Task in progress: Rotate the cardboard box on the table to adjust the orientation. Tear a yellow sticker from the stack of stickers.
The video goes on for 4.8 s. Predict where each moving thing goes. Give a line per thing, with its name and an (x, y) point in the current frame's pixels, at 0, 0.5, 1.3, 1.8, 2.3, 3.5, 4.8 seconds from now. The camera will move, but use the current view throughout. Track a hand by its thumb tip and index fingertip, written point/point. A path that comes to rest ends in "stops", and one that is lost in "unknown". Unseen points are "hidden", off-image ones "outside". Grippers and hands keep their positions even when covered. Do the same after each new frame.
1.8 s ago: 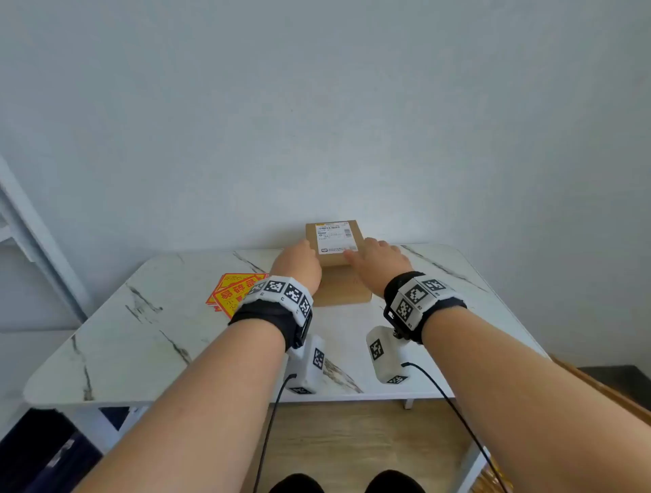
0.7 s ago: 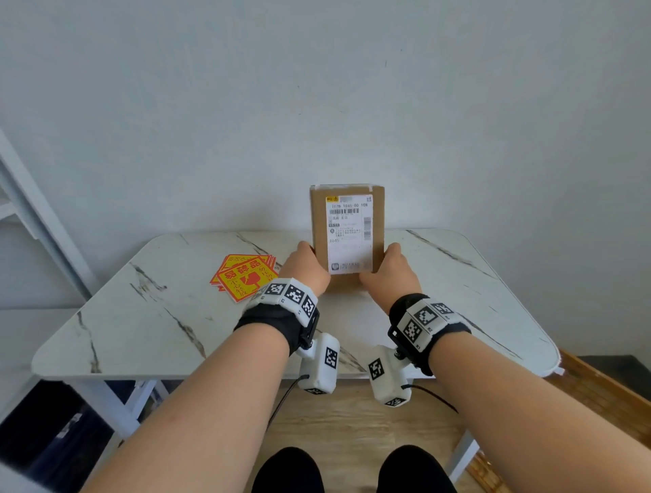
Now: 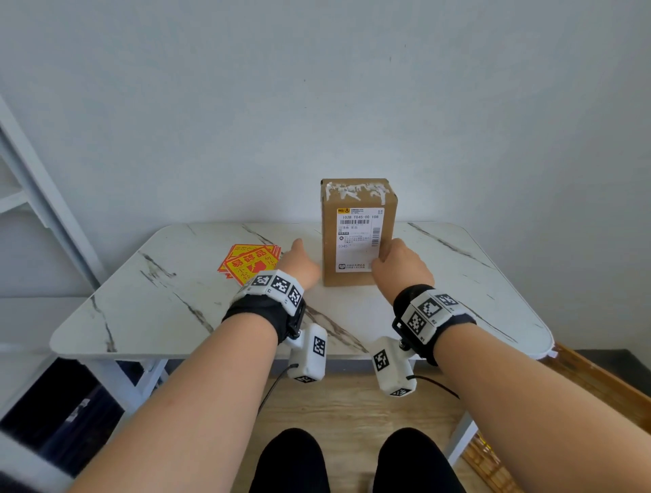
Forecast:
yellow and red fragile sticker: (252, 264) (252, 264) (253, 291) (298, 313) (340, 312) (335, 312) (341, 306)
left hand: (312, 266)/(296, 238) (239, 285)/(237, 273) (225, 295)/(232, 283) (279, 321)/(267, 326) (317, 330)/(316, 328) (317, 334)/(313, 320) (303, 322)/(304, 308)
right hand: (383, 260)/(385, 256) (291, 277)/(287, 264) (271, 296)/(279, 304) (312, 319)/(317, 319) (361, 321)/(355, 318) (317, 340)/(320, 337) (344, 322)/(343, 324)

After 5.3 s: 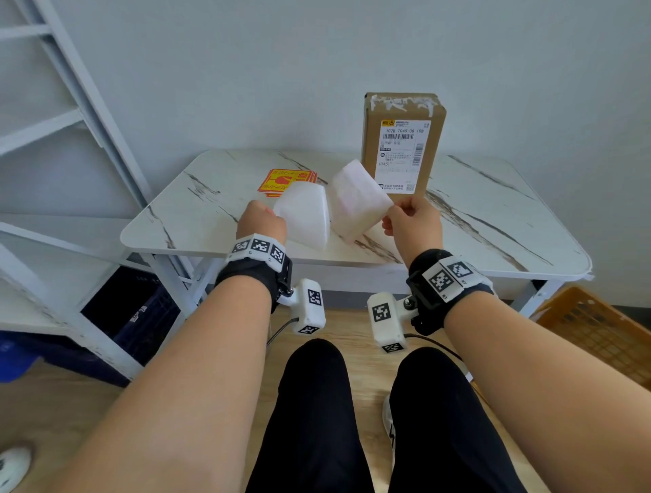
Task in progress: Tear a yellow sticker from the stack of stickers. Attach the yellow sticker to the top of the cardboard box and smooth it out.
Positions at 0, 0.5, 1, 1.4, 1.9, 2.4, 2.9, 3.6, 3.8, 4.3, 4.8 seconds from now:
yellow and red fragile sticker: (358, 199) (361, 192) (362, 181) (376, 205) (388, 145) (410, 93) (412, 68) (405, 89) stops
white sticker backing paper: (303, 213) (283, 195) (292, 183) (292, 183) hidden hidden hidden hidden hidden hidden hidden
left hand: (265, 220)/(270, 219) (278, 212)/(284, 209) (365, 216)/(346, 202) (356, 196)/(352, 200) (361, 153)/(358, 167) (385, 108)/(372, 104) (388, 74)/(360, 69) (384, 93)/(362, 87) (383, 92)/(362, 86) (383, 94)/(364, 86) (383, 97)/(364, 82)
right hand: (394, 215)/(386, 212) (377, 202)/(371, 201) (372, 192)/(369, 197) (376, 197)/(376, 203) (419, 152)/(420, 149) (443, 112)/(453, 97) (439, 77)/(446, 64) (429, 99)/(425, 95) (429, 98)/(426, 94) (428, 98)/(425, 95) (424, 102)/(422, 103)

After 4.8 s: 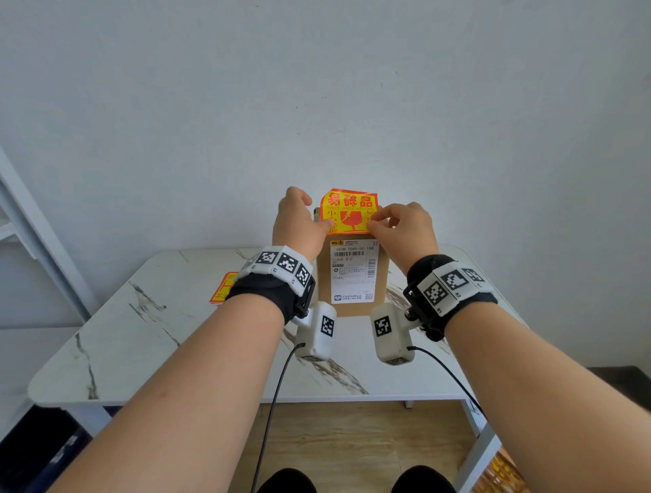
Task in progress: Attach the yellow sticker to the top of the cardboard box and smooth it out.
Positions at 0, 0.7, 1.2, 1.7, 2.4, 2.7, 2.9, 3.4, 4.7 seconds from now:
yellow and red fragile sticker: (350, 212) (350, 215) (350, 215) (350, 215) (351, 216) (354, 225) (354, 227) (351, 229) (359, 232)
left hand: (330, 217)/(310, 202) (350, 222)/(338, 220) (344, 228)/(339, 218) (337, 233)/(337, 217) (321, 228)/(337, 218) (332, 223)/(337, 224) (331, 223)/(337, 220) (335, 227)/(341, 215) (332, 225)/(335, 219)
right hand: (371, 220)/(369, 220) (370, 221)/(372, 220) (362, 222)/(371, 216) (364, 230)/(372, 217) (387, 232)/(373, 218) (384, 230)/(376, 227) (381, 226)/(364, 220) (372, 214)/(353, 208) (377, 217)/(359, 216)

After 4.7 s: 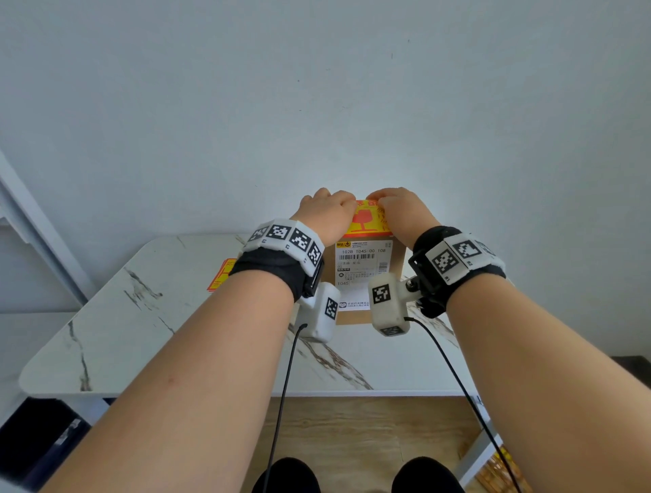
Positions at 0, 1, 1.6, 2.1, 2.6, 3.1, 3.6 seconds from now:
cardboard box with white shipping label: (364, 264) (364, 264) (364, 264) (364, 264) (360, 260) (351, 222) (346, 203)
yellow and red fragile sticker: (365, 218) (364, 217) (366, 216) (360, 217) (358, 209) (352, 185) (348, 172)
left hand: (336, 210)/(339, 203) (345, 203)/(342, 192) (343, 196)/(345, 200) (307, 216)/(314, 205) (329, 220)/(331, 203) (321, 200)/(329, 182) (316, 199)/(328, 169)
right hand: (385, 202)/(365, 200) (385, 195)/(371, 193) (387, 199)/(369, 195) (400, 203)/(410, 205) (376, 226)/(390, 203) (368, 200)/(378, 183) (364, 193)/(373, 168)

